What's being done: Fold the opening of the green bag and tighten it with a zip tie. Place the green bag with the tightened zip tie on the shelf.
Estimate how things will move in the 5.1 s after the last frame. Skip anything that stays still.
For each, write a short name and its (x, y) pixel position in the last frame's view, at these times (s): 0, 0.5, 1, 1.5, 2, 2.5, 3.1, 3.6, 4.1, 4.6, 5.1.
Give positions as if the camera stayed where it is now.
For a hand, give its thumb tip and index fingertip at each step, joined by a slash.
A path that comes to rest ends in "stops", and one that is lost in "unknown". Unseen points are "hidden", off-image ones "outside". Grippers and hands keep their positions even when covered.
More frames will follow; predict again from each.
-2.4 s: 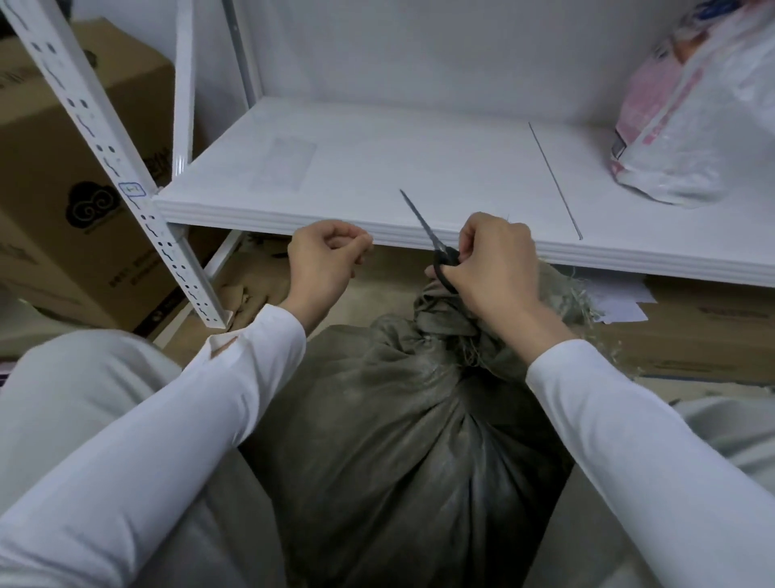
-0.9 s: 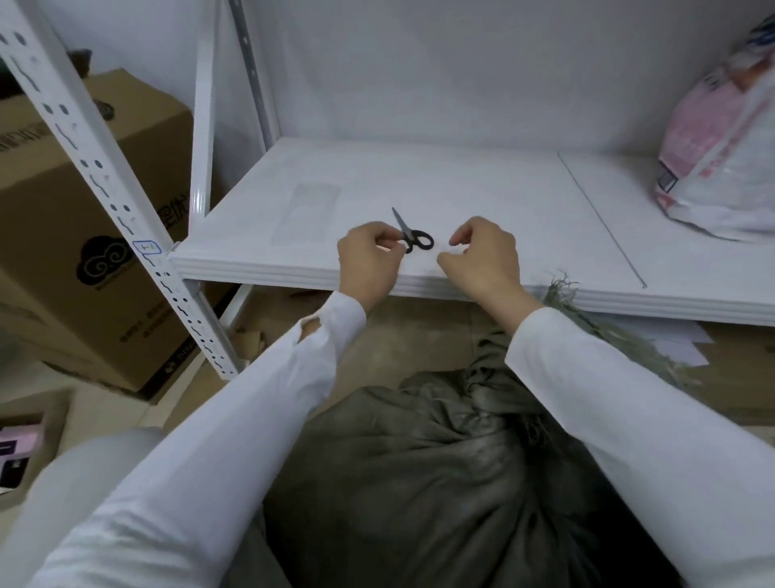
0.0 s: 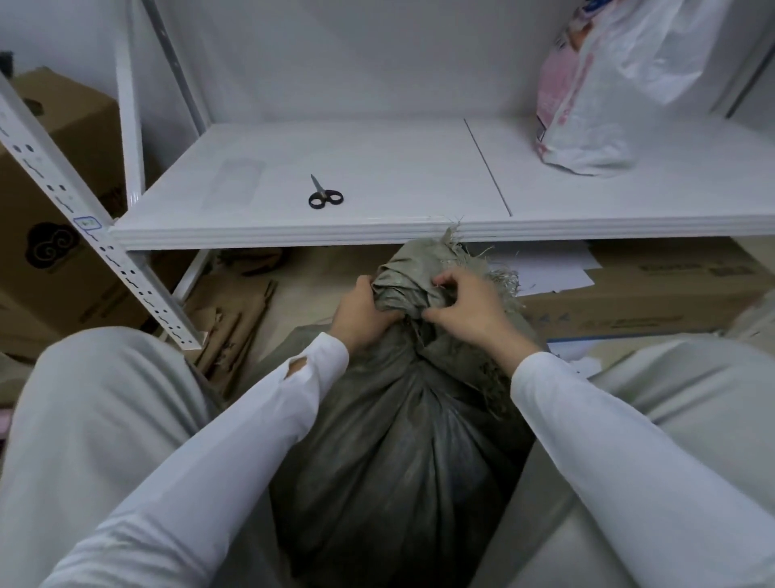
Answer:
green woven sack: (406, 430) (403, 433) (399, 429) (402, 422) (405, 405) (407, 419) (397, 407) (412, 365) (442, 273) (399, 238) (389, 228)
left hand: (403, 314)/(375, 287) (392, 297)/(394, 292) (386, 291)/(399, 292) (394, 284)/(394, 266) (407, 322)/(395, 299) (399, 320)/(384, 320) (450, 294)/(427, 287) (501, 235)/(467, 185) outside (408, 5)/outside outside
right hand: (423, 311)/(433, 278) (427, 300)/(446, 321) (389, 294)/(429, 274) (396, 267)/(429, 224) (395, 237)/(430, 192) (412, 320)/(441, 236) (443, 301)/(443, 261) (515, 217)/(537, 142) outside outside outside

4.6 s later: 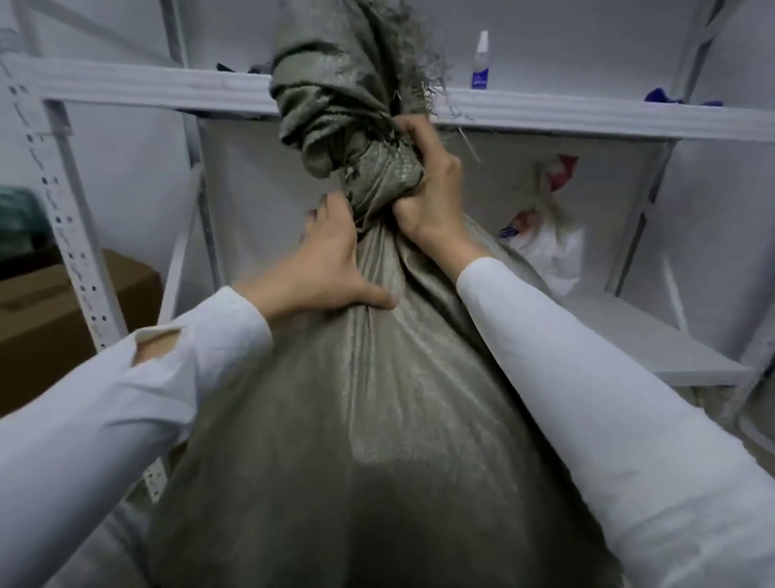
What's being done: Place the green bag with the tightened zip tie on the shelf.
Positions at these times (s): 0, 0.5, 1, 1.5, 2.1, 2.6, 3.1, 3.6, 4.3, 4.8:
green woven sack: (381, 388) (369, 368) (351, 311) (369, 351) (391, 335) (432, 327) (425, 329) (420, 316) (444, 308) (415, 276)
left hand: (400, 298)/(354, 204) (402, 287)/(356, 200) (390, 273)/(331, 179) (378, 379)/(388, 253) (408, 333)/(406, 246) (436, 300)/(425, 231) (429, 289)/(413, 214) (377, 291)/(313, 280) (454, 307)/(394, 224) (440, 288)/(380, 223)
right hand: (387, 174)/(392, 133) (379, 155)/(376, 122) (358, 134)/(354, 108) (426, 205)/(412, 183) (430, 236)/(449, 211) (445, 298)/(451, 241) (430, 305)/(437, 212) (455, 279)/(449, 219) (483, 261)/(481, 219) (422, 221)/(422, 200)

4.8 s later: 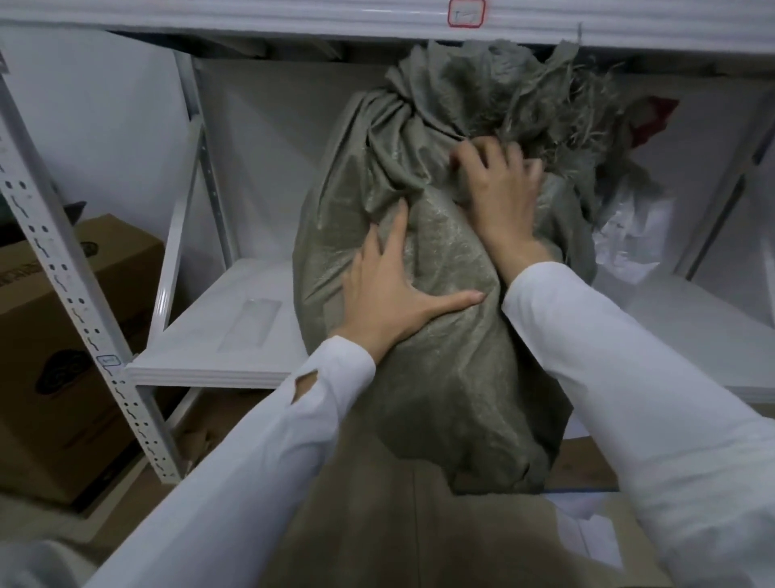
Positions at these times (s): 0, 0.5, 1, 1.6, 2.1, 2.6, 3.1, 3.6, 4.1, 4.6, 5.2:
green woven sack: (448, 267) (484, 283) (492, 256) (495, 247) (492, 252) (495, 256) (499, 245) (486, 238) (483, 234) (499, 238) (519, 279)
left hand: (484, 291)/(401, 193) (517, 348)/(477, 227) (466, 301)/(465, 216) (457, 275)/(451, 210) (473, 288)/(453, 217) (469, 366)/(470, 260) (456, 335)/(464, 249) (421, 321)/(433, 235) (459, 372)/(444, 269) (471, 359)/(496, 277) (597, 332)/(596, 232)
right hand: (460, 189)/(463, 159) (555, 205)/(551, 190) (545, 222)/(565, 187) (510, 207)/(571, 160) (467, 303)/(491, 206) (463, 303)/(497, 228) (470, 293)/(517, 242) (503, 229)/(564, 203) (586, 232)/(580, 221) (576, 259)/(579, 255) (600, 277)/(606, 266)

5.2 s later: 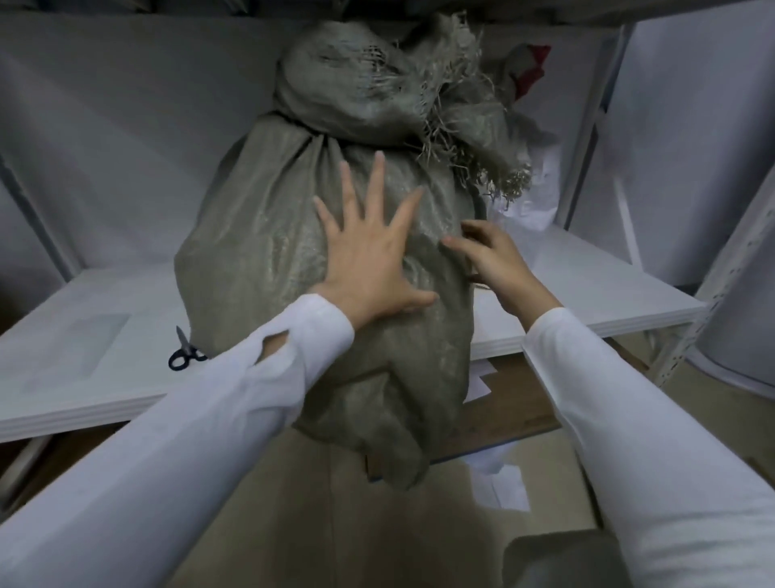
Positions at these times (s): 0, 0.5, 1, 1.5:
green woven sack: (345, 249) (365, 246) stops
left hand: (435, 295)/(417, 184) (429, 271)/(437, 180) (435, 268)/(442, 180) (438, 268)/(443, 182)
right hand: (439, 235)/(453, 223) (491, 232)/(518, 213) (487, 235)/(489, 225) (528, 243)/(542, 228)

